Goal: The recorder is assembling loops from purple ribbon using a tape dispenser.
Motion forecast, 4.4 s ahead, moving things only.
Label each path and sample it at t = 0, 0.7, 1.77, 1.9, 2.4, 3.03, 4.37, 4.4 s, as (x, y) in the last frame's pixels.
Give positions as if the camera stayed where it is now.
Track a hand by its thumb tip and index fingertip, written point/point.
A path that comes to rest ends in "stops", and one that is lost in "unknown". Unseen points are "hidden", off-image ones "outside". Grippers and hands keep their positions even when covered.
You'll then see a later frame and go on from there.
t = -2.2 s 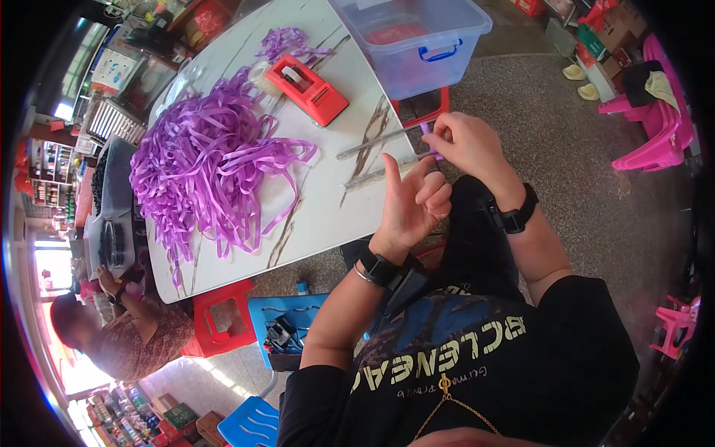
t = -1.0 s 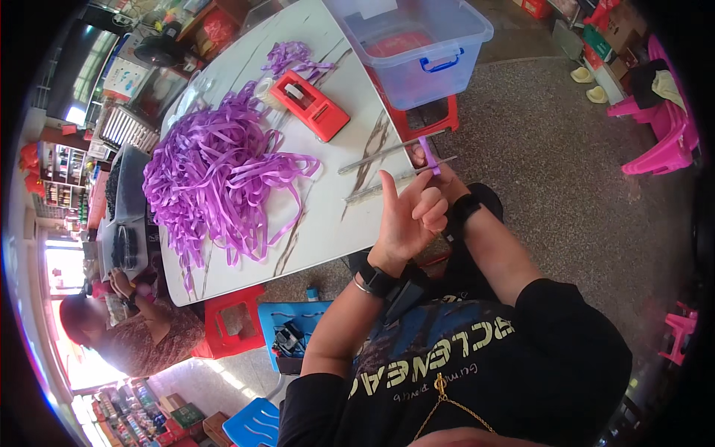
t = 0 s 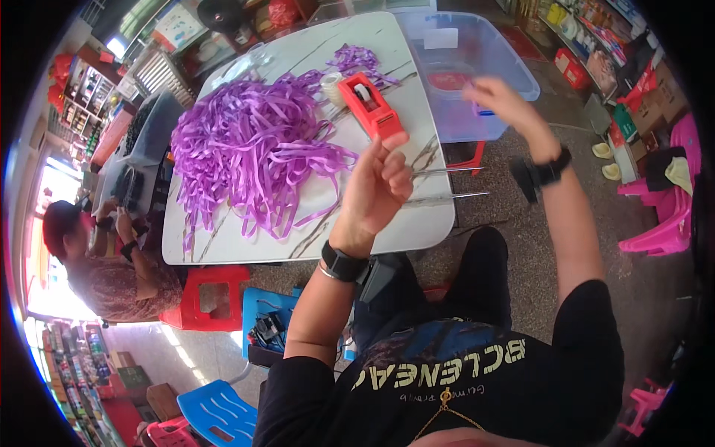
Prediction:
purple ribbon loop: hidden hidden hidden hidden (345, 159) (335, 171) (517, 94) (523, 98)
left hand: (374, 139)/(408, 135) (328, 95)/(363, 93) (330, 152)/(324, 146) (335, 162)/(331, 151) (349, 174)/(341, 167) (351, 129)/(352, 130) (282, 160)/(269, 123) (288, 169)/(274, 121)
right hand: (467, 91)/(464, 99) (375, 256)/(369, 230) (403, 244)/(395, 234) (403, 244)/(396, 235) (402, 243)/(398, 239) (369, 170)/(364, 147) (529, 37)/(518, 64) (539, 41)/(534, 75)

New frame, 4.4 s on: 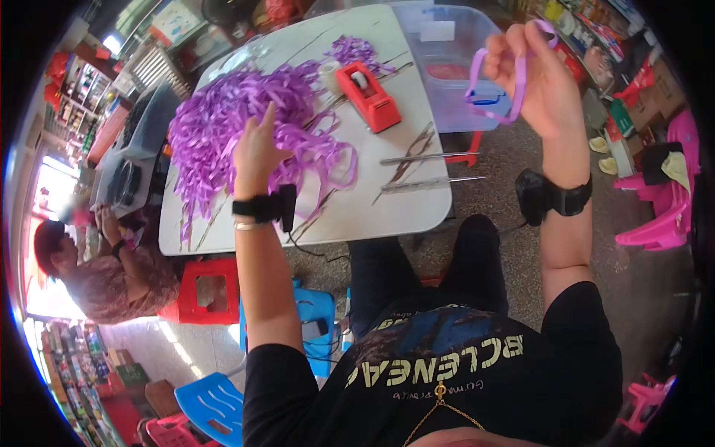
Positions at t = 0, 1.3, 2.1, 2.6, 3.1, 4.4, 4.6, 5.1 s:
purple ribbon loop: (518, 80) (471, 203) (471, 204) (476, 191) (466, 162) (457, 183) (466, 183) (488, 193)
left hand: (286, 156)/(273, 108) (466, 215)/(463, 198) (463, 223)/(464, 211) (464, 196)/(473, 205) (465, 174)/(472, 172) (377, 134)/(395, 139) (383, 152)/(393, 168) (404, 222)/(403, 225)
right hand: (533, 27)/(529, 59) (472, 207)/(467, 184) (483, 206)/(480, 195) (488, 183)/(490, 173) (470, 193)/(469, 175) (509, 265)/(507, 260) (524, 243)/(523, 237) (540, 191)/(552, 160)

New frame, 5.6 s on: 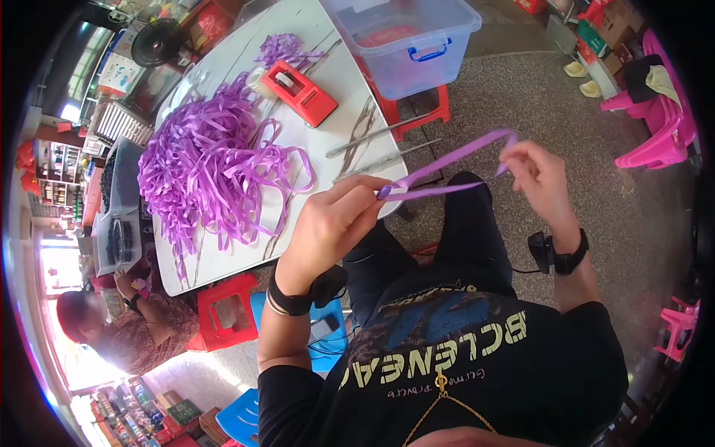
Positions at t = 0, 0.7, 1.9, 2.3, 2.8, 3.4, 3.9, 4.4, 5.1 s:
purple ribbon loop: (447, 162) (430, 203) (419, 131) (425, 152) (432, 183) (442, 207) (442, 206) (444, 210) (415, 88)
left hand: (376, 206)/(368, 206) (414, 201)/(412, 213) (408, 119)/(405, 115) (412, 121)/(406, 120) (409, 116)/(402, 116) (408, 114)/(400, 113) (406, 114)/(398, 113) (408, 114)/(399, 113) (408, 119)/(400, 121)
right hand: (509, 163)/(506, 147) (436, 204)/(438, 197) (422, 134)/(419, 137) (424, 146)/(419, 149) (457, 246)/(457, 246) (468, 300)/(463, 295) (469, 300)/(465, 295) (472, 307)/(464, 301) (417, 4)/(425, 40)

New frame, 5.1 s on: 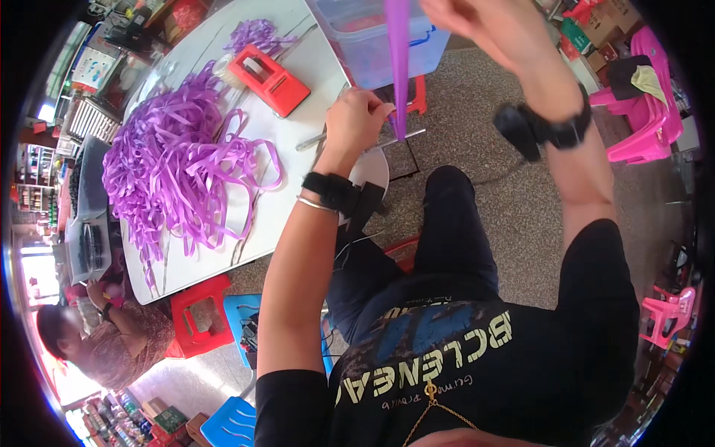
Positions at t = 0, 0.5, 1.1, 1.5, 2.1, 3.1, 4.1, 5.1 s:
purple ribbon loop: (399, 73) (376, 84) (394, 137) (410, 166) (386, 104) (394, 130) (393, 124) (395, 138)
left hand: (388, 109)/(379, 111) (378, 107)/(372, 110) (387, 112)/(382, 108) (389, 113)/(383, 110) (367, 97)/(365, 106) (387, 112)/(381, 112) (366, 131)/(404, 144) (346, 135)/(390, 162)
right hand: outside/(422, 10) (348, 13)/(337, 25) (393, 138)/(395, 152) (439, 229)/(427, 231) (380, 55)/(367, 68) (402, 148)/(403, 149) (399, 141)/(394, 150) (264, 77)/(274, 80)

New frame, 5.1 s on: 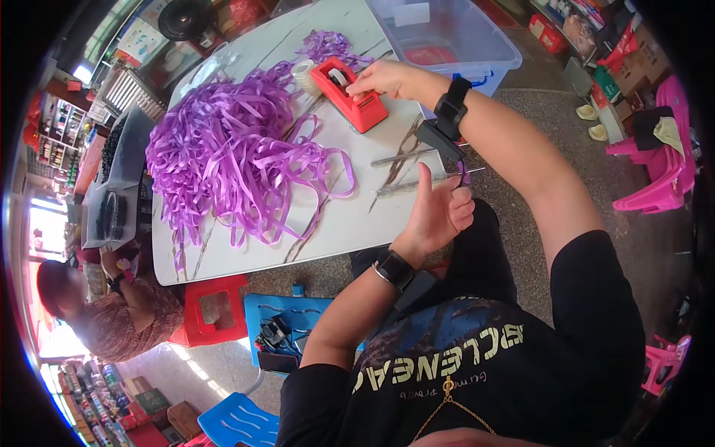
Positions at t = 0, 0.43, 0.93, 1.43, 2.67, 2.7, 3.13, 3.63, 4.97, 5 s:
purple ribbon loop: (461, 171) (465, 177) (458, 151) hidden (462, 164) (463, 165) (464, 170) (462, 167) stops
left hand: (420, 161)/(454, 191) (424, 162)/(468, 184) (425, 163)/(463, 188) (425, 163)/(467, 184) (424, 163)/(470, 180) (424, 163)/(470, 180) (423, 162)/(470, 182) (423, 162)/(471, 181) (420, 163)/(477, 179) (420, 163)/(477, 178)
right hand: (345, 90)/(352, 95) (361, 106)/(367, 110) (369, 113)/(377, 118) (376, 109)/(386, 107) (450, 145)/(459, 148) (454, 148)/(464, 150) (458, 159)/(467, 158) (463, 161)/(469, 155) (453, 168)/(439, 162) (452, 168)/(440, 163)

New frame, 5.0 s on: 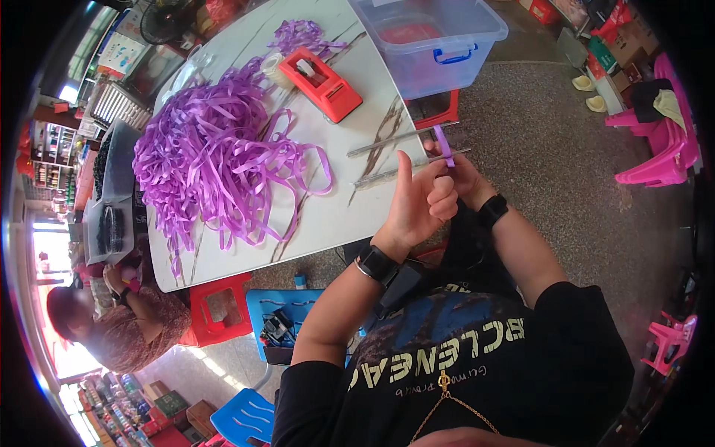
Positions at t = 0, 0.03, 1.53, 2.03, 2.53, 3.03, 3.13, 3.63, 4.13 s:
right hand: (438, 150)/(423, 146) (438, 150)/(424, 146) (454, 137)/(449, 145) (433, 147)/(426, 152) (434, 142)/(422, 154) (441, 138)/(457, 143) (440, 140)/(455, 141) (447, 134)/(445, 143) (435, 146)/(428, 145)

